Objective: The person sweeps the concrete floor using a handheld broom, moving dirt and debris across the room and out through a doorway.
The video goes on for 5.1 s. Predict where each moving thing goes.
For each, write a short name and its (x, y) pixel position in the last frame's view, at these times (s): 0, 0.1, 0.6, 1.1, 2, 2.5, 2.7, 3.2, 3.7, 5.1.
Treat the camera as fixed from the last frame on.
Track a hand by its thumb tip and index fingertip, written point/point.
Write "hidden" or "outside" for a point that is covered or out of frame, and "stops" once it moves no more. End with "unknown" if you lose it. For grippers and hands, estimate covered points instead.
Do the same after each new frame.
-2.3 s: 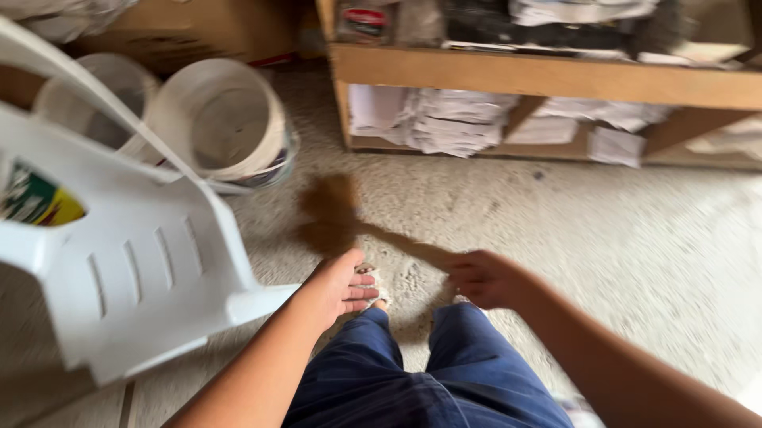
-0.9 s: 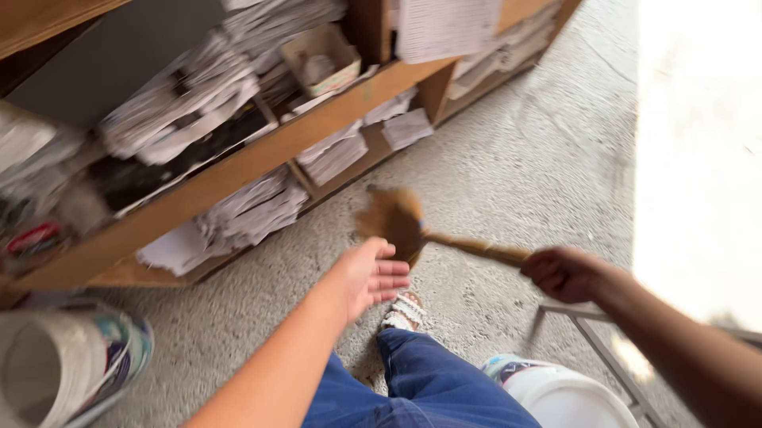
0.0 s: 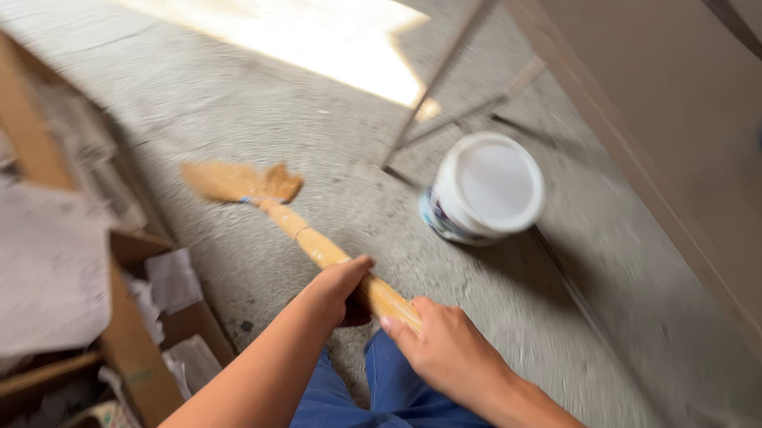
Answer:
straw hand broom: (289, 221) (309, 238) (513, 405) outside (538, 367) (347, 296) (264, 205) (358, 115) (226, 32) outside
left hand: (371, 259)/(372, 278) (384, 284)/(386, 299) outside outside (469, 408)/(463, 410) (315, 308)/(319, 322) (278, 245)/(291, 264) (349, 185)/(355, 208) (273, 66)/(282, 90) outside
right hand: (392, 321)/(416, 332) (405, 352)/(421, 354) outside outside outside (363, 333)/(363, 338) (289, 248)/(291, 248) (376, 211)/(384, 200) (290, 93)/(286, 92) outside

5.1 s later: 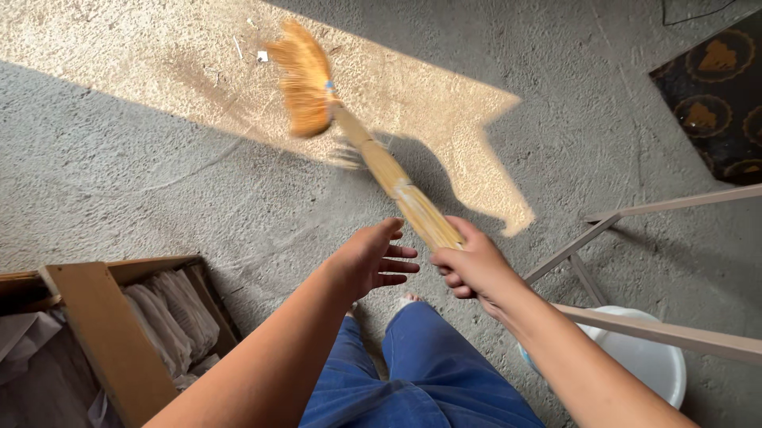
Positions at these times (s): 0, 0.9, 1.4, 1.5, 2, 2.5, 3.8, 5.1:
straw hand broom: (363, 143) (303, 94) (323, 176) (377, 255) outside (312, 251) (178, 122) (154, 19)
left hand: (398, 224)/(403, 236) (340, 145)/(349, 152) (343, 212)/(365, 186) (352, 258)/(371, 209) (481, 413)/(484, 394) (458, 335)/(450, 337) (330, 181)/(338, 185) (257, 102)/(275, 133)
right hand: (434, 261)/(440, 221) (327, 58)/(322, 67) (383, 170)/(393, 183) (438, 224)/(453, 239) (502, 401)/(509, 394) (306, 166)/(323, 184) (234, 102)/(235, 93) (259, 105)/(261, 120)

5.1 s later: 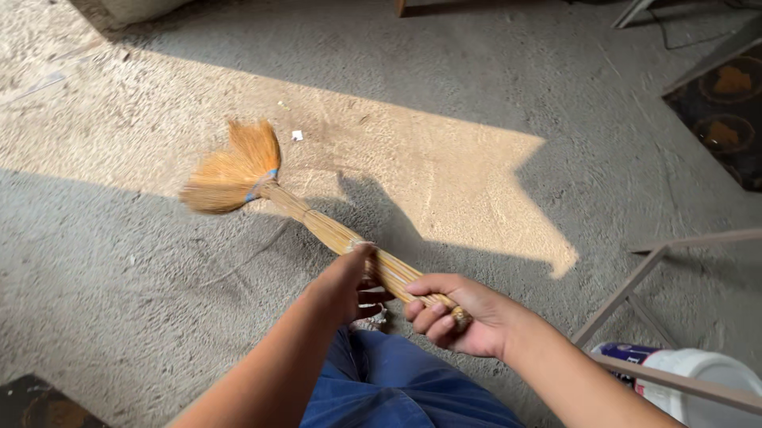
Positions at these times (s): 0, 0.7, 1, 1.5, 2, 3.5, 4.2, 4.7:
straw hand broom: (304, 214) (481, 299) (266, 204) (156, 80) (457, 168) (406, 80) outside outside
left hand: (371, 246)/(385, 268) (314, 219)/(324, 227) (225, 212)/(228, 230) (212, 152)/(236, 169) (252, 159)/(271, 174) (279, 59)/(292, 76) outside outside
right hand: (413, 286)/(409, 294) (486, 320)/(494, 319) (271, 242)/(273, 239) (232, 177)/(241, 163) (451, 191)/(457, 187) (405, 103)/(408, 103) outside (397, 3)/(400, 3)

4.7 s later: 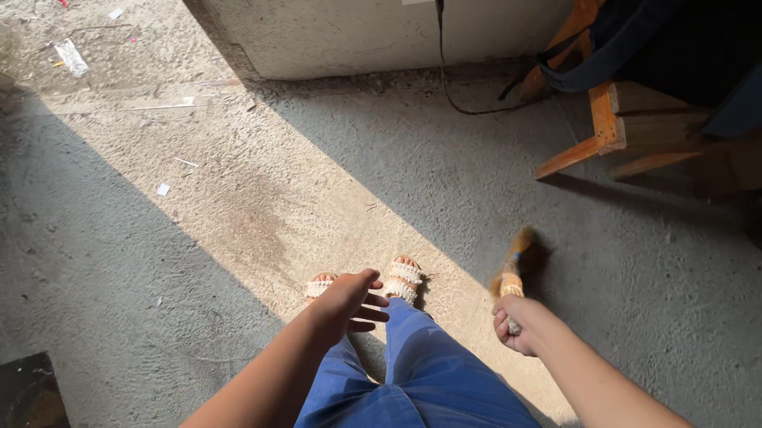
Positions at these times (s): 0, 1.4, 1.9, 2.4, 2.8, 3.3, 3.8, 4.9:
straw hand broom: (512, 276) (342, 144) (181, 35) (225, 46) outside (241, 145) (405, 185) (187, 164)
left hand: (374, 273)/(381, 288) (257, 155)/(276, 175) (212, 73)/(242, 98) (156, 81)/(184, 91) (148, 50)/(182, 53) (260, 152)/(278, 137) (364, 161)/(367, 154) (199, 132)/(216, 123)
right hand: (493, 310)/(498, 305) (350, 184)/(352, 178) (258, 84)/(268, 80) (251, 43)/(251, 37) outside (277, 24)/outside (369, 148)/(357, 139) (205, 39)/(201, 28)

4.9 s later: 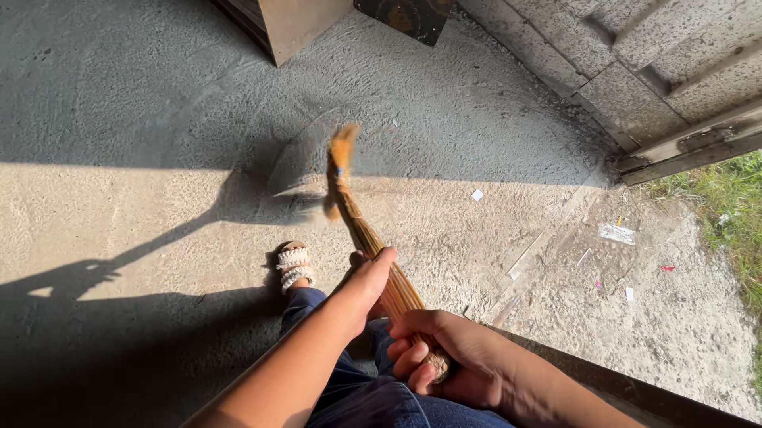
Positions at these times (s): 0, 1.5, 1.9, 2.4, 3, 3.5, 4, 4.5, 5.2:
straw hand broom: (355, 221) (151, 128) (372, 110) outside (383, 29) outside (480, 19) outside outside
left hand: (389, 254)/(396, 271) (228, 139)/(252, 156) (301, 79)/(309, 105) (347, 29)/(350, 59) outside outside outside outside outside
right hand: (394, 332)/(407, 338) (223, 154)/(226, 153) (418, 137)/(409, 151) (362, 59)/(372, 65) (405, 63)/(399, 72) outside (504, 57)/(499, 61) outside outside

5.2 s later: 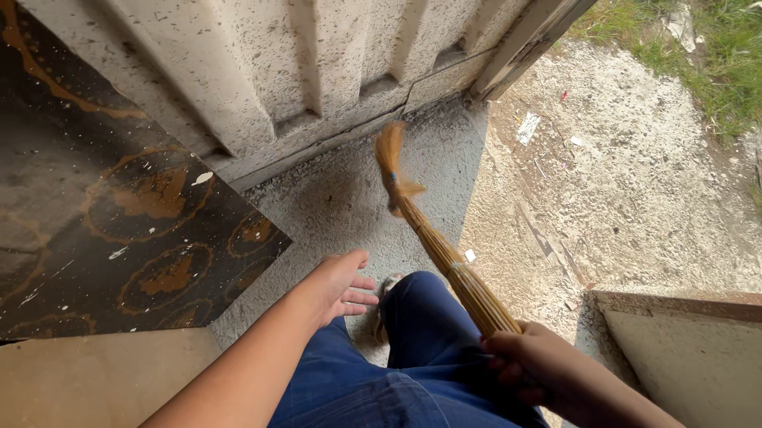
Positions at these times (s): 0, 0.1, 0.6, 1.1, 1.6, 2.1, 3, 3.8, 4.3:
straw hand broom: (423, 228) (388, 228) (435, 200) (514, 177) (451, 152) (556, 122) (575, 108) (585, 168) (374, 346)
left hand: (364, 253)/(365, 262) (365, 252)/(364, 264) (409, 224)/(398, 234) (487, 206)/(467, 225) (496, 181)/(476, 191) (496, 196)/(473, 211) (515, 161)/(497, 177) (507, 218)/(474, 221) (500, 185)/(479, 193)
right hand: (486, 341)/(492, 352) (473, 353)/(473, 354) (493, 236)/(495, 240) (597, 265)/(599, 271) (503, 176)/(494, 182) (582, 199)/(573, 203) (595, 146)/(595, 149) (504, 197)/(492, 201) (348, 302)/(347, 308)

